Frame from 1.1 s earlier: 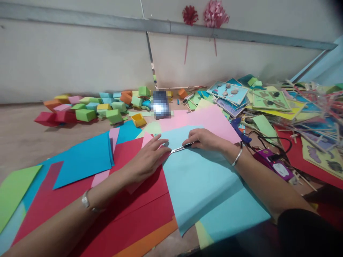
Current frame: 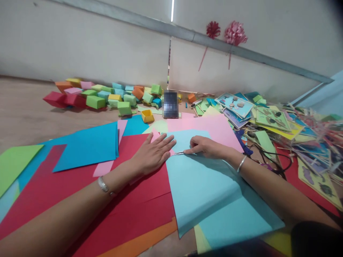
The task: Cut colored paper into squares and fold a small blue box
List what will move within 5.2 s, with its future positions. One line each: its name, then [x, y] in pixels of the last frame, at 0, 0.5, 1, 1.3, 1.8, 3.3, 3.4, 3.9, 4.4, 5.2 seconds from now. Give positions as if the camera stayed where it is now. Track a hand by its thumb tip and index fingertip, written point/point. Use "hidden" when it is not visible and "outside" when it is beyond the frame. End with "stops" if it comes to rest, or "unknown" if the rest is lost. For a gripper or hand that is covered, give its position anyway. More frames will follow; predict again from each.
craft knife: [184, 153] [182, 157] [174, 162] [165, 168] [149, 180] [200, 155] [200, 155] [196, 149] [210, 142] [210, 146]
pink paper folded into a triangle: [155, 152] [156, 152] [157, 152] [157, 153] [158, 151] [158, 152] [159, 152] [151, 145] [69, 141] [89, 149]
pink rectangular paper piece: hidden hidden hidden hidden hidden [185, 136] [202, 122] [210, 129] stops
left hand: [169, 152]/[176, 142] [170, 151]/[176, 141] [171, 151]/[176, 142] [171, 151]/[176, 142] [170, 151]/[176, 142] [147, 132]/[153, 127] [151, 132]/[155, 127] [161, 154]/[171, 145] [122, 145]/[126, 140] [174, 193]/[173, 163]
right hand: [191, 152]/[185, 157] [188, 158]/[185, 162] [173, 164]/[181, 163] [165, 170]/[177, 168] [149, 180]/[158, 179] [197, 135]/[197, 138] [211, 126]/[210, 129] [205, 157]/[201, 155] [215, 148]/[210, 147] [212, 151]/[211, 150]

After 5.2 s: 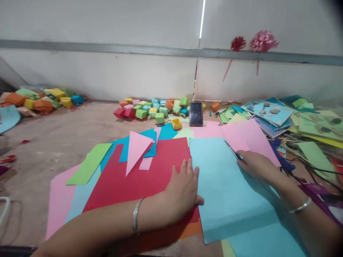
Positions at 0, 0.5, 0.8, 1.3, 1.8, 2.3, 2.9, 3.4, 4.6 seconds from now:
craft knife: [236, 155] [235, 155] [230, 158] [230, 163] stops
red paper sheet: [161, 175] [161, 175] [161, 175] [161, 175] [161, 175] [161, 175] [161, 175] [161, 175] [164, 192]
left hand: [199, 197]/[197, 168] [194, 194]/[205, 181] [188, 191]/[204, 178] [195, 192]/[192, 185] [189, 190]/[195, 181] [197, 194]/[189, 189] [191, 182]/[193, 174] [193, 185]/[200, 166] [187, 152]/[186, 148]
right hand: [239, 160]/[238, 160] [238, 160]/[238, 161] [233, 165]/[229, 161] [229, 171]/[226, 162] [231, 168]/[224, 160] stops

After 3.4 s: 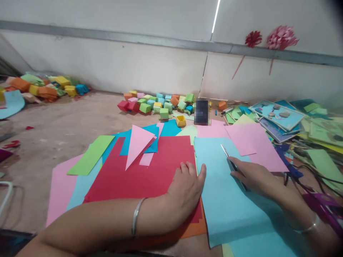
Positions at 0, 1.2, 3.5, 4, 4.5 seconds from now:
craft knife: [234, 166] [233, 165] [237, 155] stops
red paper sheet: [162, 175] [165, 189] [195, 184] [200, 198] [199, 206]
left hand: [195, 184]/[203, 165] [190, 151]/[189, 146] [170, 226]/[196, 222] unknown
right hand: [234, 171]/[228, 162] [233, 169]/[228, 160] [230, 173]/[213, 170] [244, 202]/[223, 196] [236, 197]/[237, 211]

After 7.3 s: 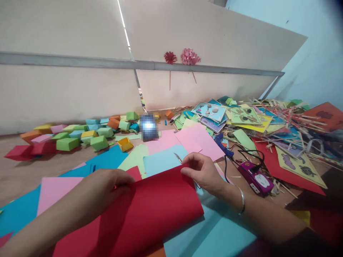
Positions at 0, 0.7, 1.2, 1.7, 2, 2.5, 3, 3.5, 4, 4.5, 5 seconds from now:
red paper sheet: [155, 208] [153, 206] [161, 208] [161, 206] [161, 206] [163, 207] [166, 209] [162, 212] [162, 211] [163, 210] [166, 206]
left hand: [127, 187]/[133, 193] [123, 186]/[126, 196] [129, 187]/[135, 190] [129, 184]/[135, 189] [130, 185]/[135, 188] [163, 187]/[170, 178] [164, 201]/[171, 175] [166, 202]/[171, 175] [166, 203]/[171, 174] [168, 204]/[172, 174] [165, 195]/[171, 177]
right hand: [181, 171]/[182, 165] [185, 164]/[183, 165] [186, 167]/[183, 172] [185, 168]/[185, 173] [184, 167]/[185, 172] [184, 168]/[184, 171] [182, 166]/[183, 169] [180, 204]/[179, 203] [182, 224]/[176, 222] [172, 230]/[163, 231] [158, 237]/[134, 246]

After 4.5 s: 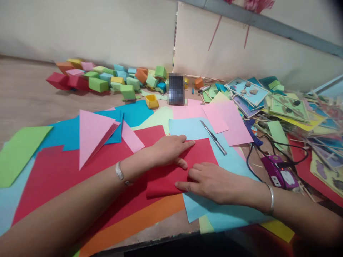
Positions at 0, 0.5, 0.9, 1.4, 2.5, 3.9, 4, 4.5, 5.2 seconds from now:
red paper sheet: [182, 170] [185, 167] [186, 168] [183, 171] [180, 159] [179, 164] [179, 163] [198, 172] [201, 160]
left hand: [186, 167]/[192, 143] [184, 159]/[192, 145] [187, 163]/[191, 146] [184, 166]/[191, 144] [197, 190]/[195, 170] [154, 195]/[159, 196] [160, 196]/[165, 201] [171, 200]/[172, 203] [157, 179]/[164, 185]
right hand: [190, 187]/[180, 185] [177, 188]/[157, 187] [173, 194]/[146, 191] [215, 196]/[196, 178] [202, 182]/[201, 167] [204, 183]/[200, 170] [204, 185]/[195, 175] [227, 177]/[214, 177] [220, 175]/[213, 178]

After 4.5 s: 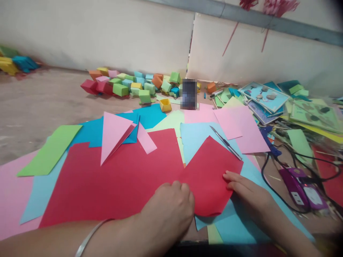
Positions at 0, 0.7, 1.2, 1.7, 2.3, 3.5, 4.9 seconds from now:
red paper sheet: [208, 178] [211, 167] [210, 164] [208, 165] [210, 169] stops
left hand: [180, 204]/[181, 208] [167, 182]/[174, 188] [166, 171]/[167, 179] [171, 170]/[168, 180] [178, 175]/[173, 183] [176, 175]/[180, 182] [178, 188]/[179, 197]
right hand: [240, 188]/[225, 186] [232, 184]/[224, 186] [222, 165]/[234, 176] [220, 163]/[222, 173] [224, 165]/[226, 174] [224, 166]/[225, 174] [223, 163]/[223, 171]

